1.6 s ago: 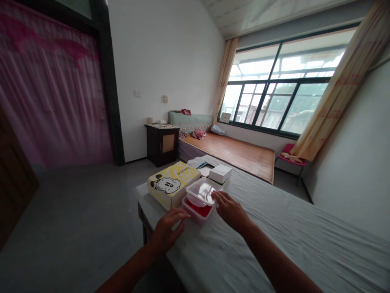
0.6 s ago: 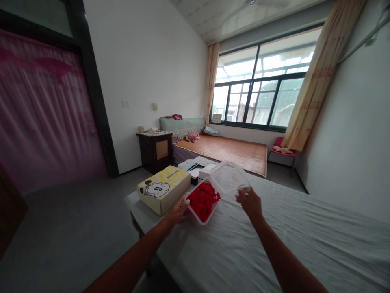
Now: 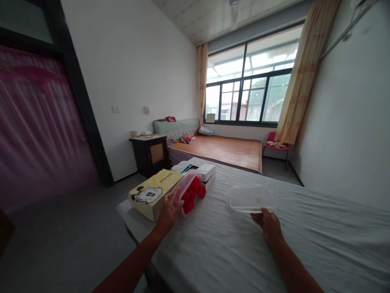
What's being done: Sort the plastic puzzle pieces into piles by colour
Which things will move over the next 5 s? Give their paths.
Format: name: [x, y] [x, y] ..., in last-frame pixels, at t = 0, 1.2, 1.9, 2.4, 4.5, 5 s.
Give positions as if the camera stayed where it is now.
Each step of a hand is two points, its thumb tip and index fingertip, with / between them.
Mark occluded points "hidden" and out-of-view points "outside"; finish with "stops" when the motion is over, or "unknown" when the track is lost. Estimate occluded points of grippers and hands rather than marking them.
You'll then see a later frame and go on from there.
clear plastic tub: [186, 194] [213, 193] [241, 227] [242, 222] [255, 183] [256, 181]
clear plastic lid: [252, 199] [277, 189] [249, 207] [244, 208] [256, 173] [257, 173]
red puzzle pieces: [193, 194] [197, 208] stops
left hand: [183, 201]/[179, 188] [209, 203]/[204, 192] [228, 236]/[232, 214] [229, 228]/[228, 210] [197, 207]/[199, 200] [194, 203]/[199, 195]
right hand: [260, 208]/[261, 211] [276, 201]/[275, 201] [274, 230]/[263, 216] [268, 209]/[261, 198] [259, 173]/[270, 170] [194, 175]/[198, 167]

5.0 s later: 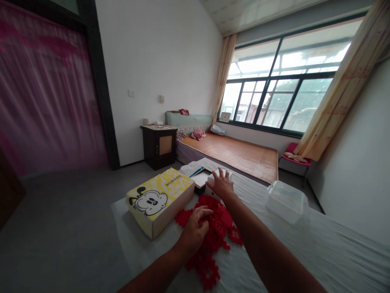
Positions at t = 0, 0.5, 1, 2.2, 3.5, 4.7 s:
small white box lid: [216, 178] [223, 175] [230, 186] [273, 220] [270, 228] [295, 250]
small white box base: [213, 192] [213, 192] [213, 192] [229, 188] [220, 186] [279, 277]
lime green puzzle pieces: hidden hidden hidden [226, 181] [220, 215] [220, 215]
left hand: [207, 225]/[215, 215] [213, 207]/[221, 199] [210, 200]/[213, 192] [230, 196]/[218, 176] [202, 204]/[224, 202] [271, 292]/[259, 240]
right hand: [207, 183]/[212, 173] [213, 186]/[207, 175] [225, 191]/[223, 179] [278, 243]/[283, 224] [275, 250]/[276, 228] [291, 261]/[283, 235]

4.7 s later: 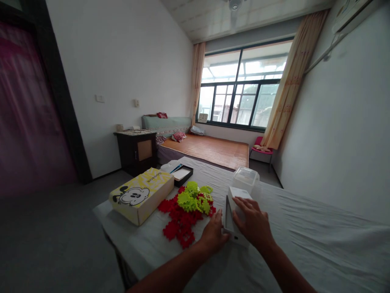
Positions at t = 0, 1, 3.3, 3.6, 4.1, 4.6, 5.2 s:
small white box lid: [239, 205] [239, 213] [222, 172] stops
small white box base: [232, 225] [235, 230] hidden [220, 179] stops
black box: [182, 175] [182, 175] [194, 172] [212, 212] [219, 230] [215, 223] [217, 204]
small white notepad: [180, 173] [180, 173] [193, 168] [210, 209] [222, 219] [212, 204] [203, 183]
white puzzle pieces: hidden hidden hidden hidden [215, 235] [210, 220] [215, 206]
left hand: [228, 238]/[223, 209] [224, 237]/[228, 219] [224, 236]/[228, 235] [198, 214]/[204, 205] [205, 214]/[208, 215] [196, 200]/[199, 201] [190, 183]/[192, 184]
right hand: [237, 212]/[233, 199] [231, 230]/[256, 211] [205, 176]/[204, 176] [227, 210]/[227, 210] [244, 233]/[243, 211] [232, 210]/[226, 209] [224, 187]/[213, 192]

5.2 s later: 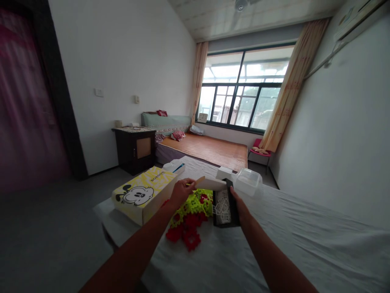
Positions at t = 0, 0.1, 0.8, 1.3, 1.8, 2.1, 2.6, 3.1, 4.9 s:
black box: [225, 205] [224, 204] [218, 193] [206, 183] [220, 180] [238, 207] [253, 220] [253, 222] [263, 195]
small white notepad: [210, 184] [206, 183] [193, 176] [177, 171] [178, 169] [227, 197] [250, 212] [250, 219] [259, 193]
white puzzle pieces: [222, 208] [220, 207] [212, 199] [202, 196] stops
left hand: [197, 184]/[198, 185] [191, 182]/[192, 183] [179, 176]/[180, 178] [164, 170]/[165, 171] [164, 173]/[164, 174] [210, 200]/[213, 200] [234, 226]/[239, 229] [231, 229]/[234, 232] [193, 181]/[197, 176]
right hand: [230, 188]/[219, 193] [225, 186]/[217, 192] [215, 179]/[210, 185] [202, 174]/[202, 169] [219, 170]/[220, 165] [248, 192]/[233, 194] [262, 203]/[244, 205] [262, 205]/[246, 209] [265, 203]/[266, 197]

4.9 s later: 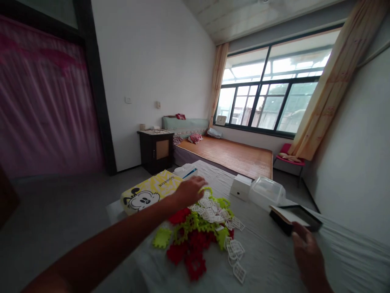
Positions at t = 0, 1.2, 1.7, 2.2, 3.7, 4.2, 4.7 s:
black box: [296, 221] [291, 214] stops
white cardboard tray: [186, 173] [186, 173] [189, 174] [198, 169] [243, 215] [224, 196] [221, 188]
translucent white cover: [185, 170] [185, 170] [188, 170] [197, 164] [210, 187] [198, 191] [196, 193]
blue puzzle pieces: hidden hidden hidden hidden [234, 210] [209, 209] [207, 212]
left hand: [203, 192]/[208, 186] [177, 170]/[177, 166] [185, 180]/[180, 165] [193, 178]/[191, 160] [211, 198]/[207, 188] [197, 202]/[194, 189] [191, 205]/[190, 191]

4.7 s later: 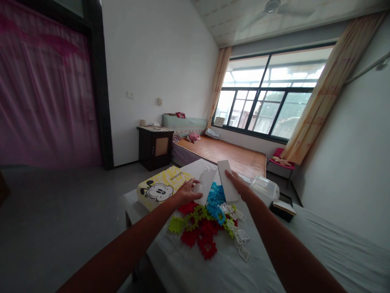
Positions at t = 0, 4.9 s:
white cardboard tray: [227, 181] [314, 225]
translucent white cover: [205, 186] [312, 220]
yellow cartoon box lid: [165, 187] [247, 192]
right hand: [228, 174]/[227, 172] [258, 208]/[252, 200]

